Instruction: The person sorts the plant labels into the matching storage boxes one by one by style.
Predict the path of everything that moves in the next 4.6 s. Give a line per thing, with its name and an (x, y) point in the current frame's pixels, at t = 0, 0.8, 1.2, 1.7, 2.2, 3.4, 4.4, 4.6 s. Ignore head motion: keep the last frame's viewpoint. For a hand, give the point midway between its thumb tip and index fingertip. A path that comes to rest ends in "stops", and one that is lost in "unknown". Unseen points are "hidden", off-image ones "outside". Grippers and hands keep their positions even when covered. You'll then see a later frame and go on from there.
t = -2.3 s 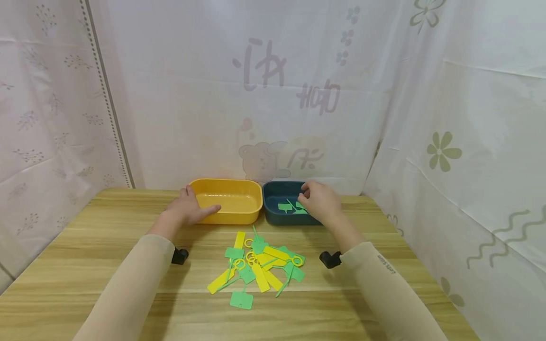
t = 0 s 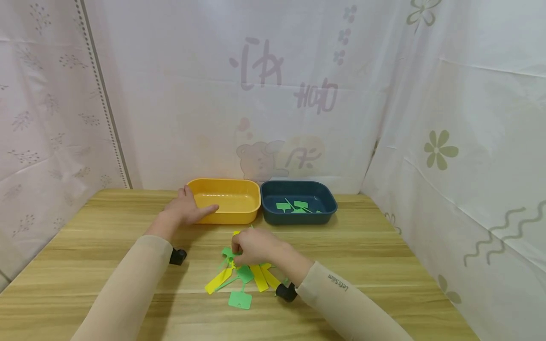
green T-shaped plant label: (228, 253) (235, 233) (247, 212) (265, 195) (285, 191) (301, 205) stops
right hand: (245, 259) (251, 233) (264, 212) (282, 196) (301, 192) (315, 200) (289, 222) (296, 235)

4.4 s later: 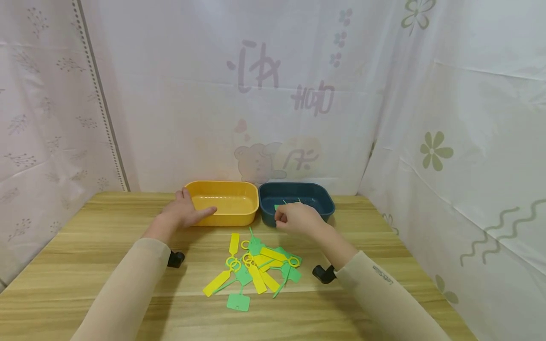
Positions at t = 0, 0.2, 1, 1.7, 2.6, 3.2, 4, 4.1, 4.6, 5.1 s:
green T-shaped plant label: (293, 275) (293, 275) (293, 275) (295, 274) (290, 256) (291, 241) (288, 209) (290, 206) (303, 201) (311, 209)
right hand: (287, 224) (294, 236) (306, 261) (307, 259) (308, 254) (308, 237) (304, 208) (306, 204) (319, 200) (325, 201)

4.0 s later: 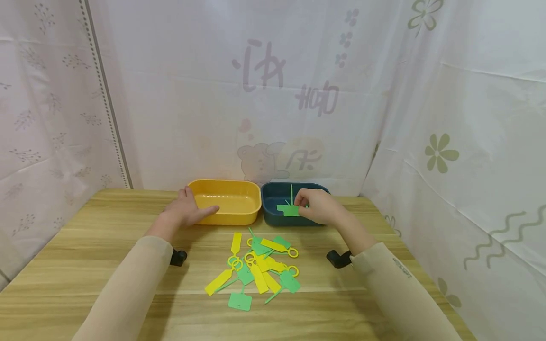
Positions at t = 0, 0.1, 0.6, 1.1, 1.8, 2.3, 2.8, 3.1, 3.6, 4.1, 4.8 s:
green T-shaped plant label: (291, 209) (293, 206) (306, 201) (313, 209) hidden hidden hidden hidden hidden hidden hidden
green T-shaped plant label: (257, 243) (257, 243) (257, 243) (257, 243) (257, 243) (257, 243) (257, 243) (258, 246) (255, 246) (256, 235) (270, 212)
right hand: (307, 209) (309, 205) (322, 201) (327, 201) (311, 204) (279, 225) (267, 251) (266, 253) (264, 249) (267, 237) (281, 212)

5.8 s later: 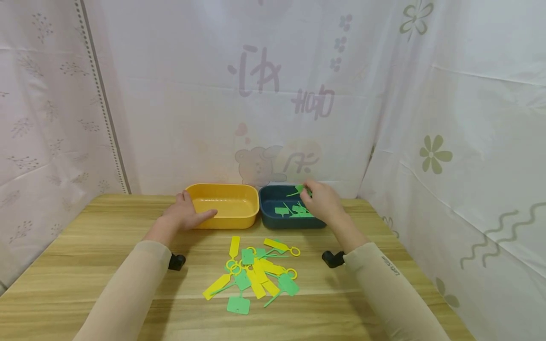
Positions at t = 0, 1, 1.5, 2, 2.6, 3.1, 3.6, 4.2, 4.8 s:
green T-shaped plant label: (247, 257) (247, 257) (247, 257) (247, 257) (248, 254) (243, 255) (249, 242) (274, 215) (291, 199)
right hand: (311, 190) (304, 198) (277, 216) (258, 249) (254, 259) (255, 253) (261, 239) (286, 212) (303, 197)

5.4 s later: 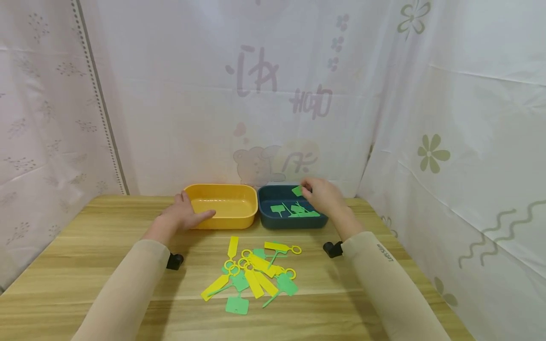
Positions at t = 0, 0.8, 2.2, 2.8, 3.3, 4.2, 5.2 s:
green T-shaped plant label: (298, 191) (289, 205) stops
green T-shaped plant label: (281, 254) (281, 254) (277, 255) (274, 255) (276, 242) (279, 218) (301, 207)
right hand: (310, 188) (302, 196) (282, 262) (278, 263) (278, 247) (287, 212) (311, 188)

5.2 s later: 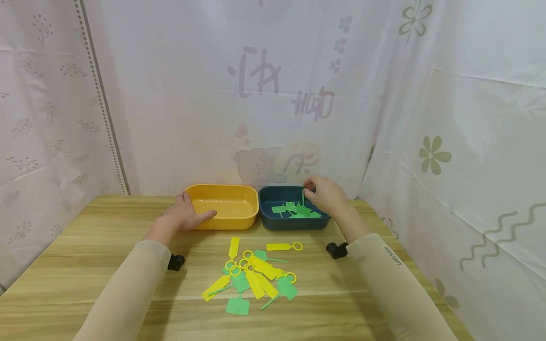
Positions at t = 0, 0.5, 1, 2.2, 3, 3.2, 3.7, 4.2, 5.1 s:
green T-shaped plant label: (283, 286) (283, 286) (283, 286) (284, 286) (288, 275) (293, 278) (290, 271) (280, 235) (292, 199)
right hand: (313, 189) (311, 197) (287, 215) (294, 290) (300, 273) (303, 271) (302, 262) (294, 233) (305, 196)

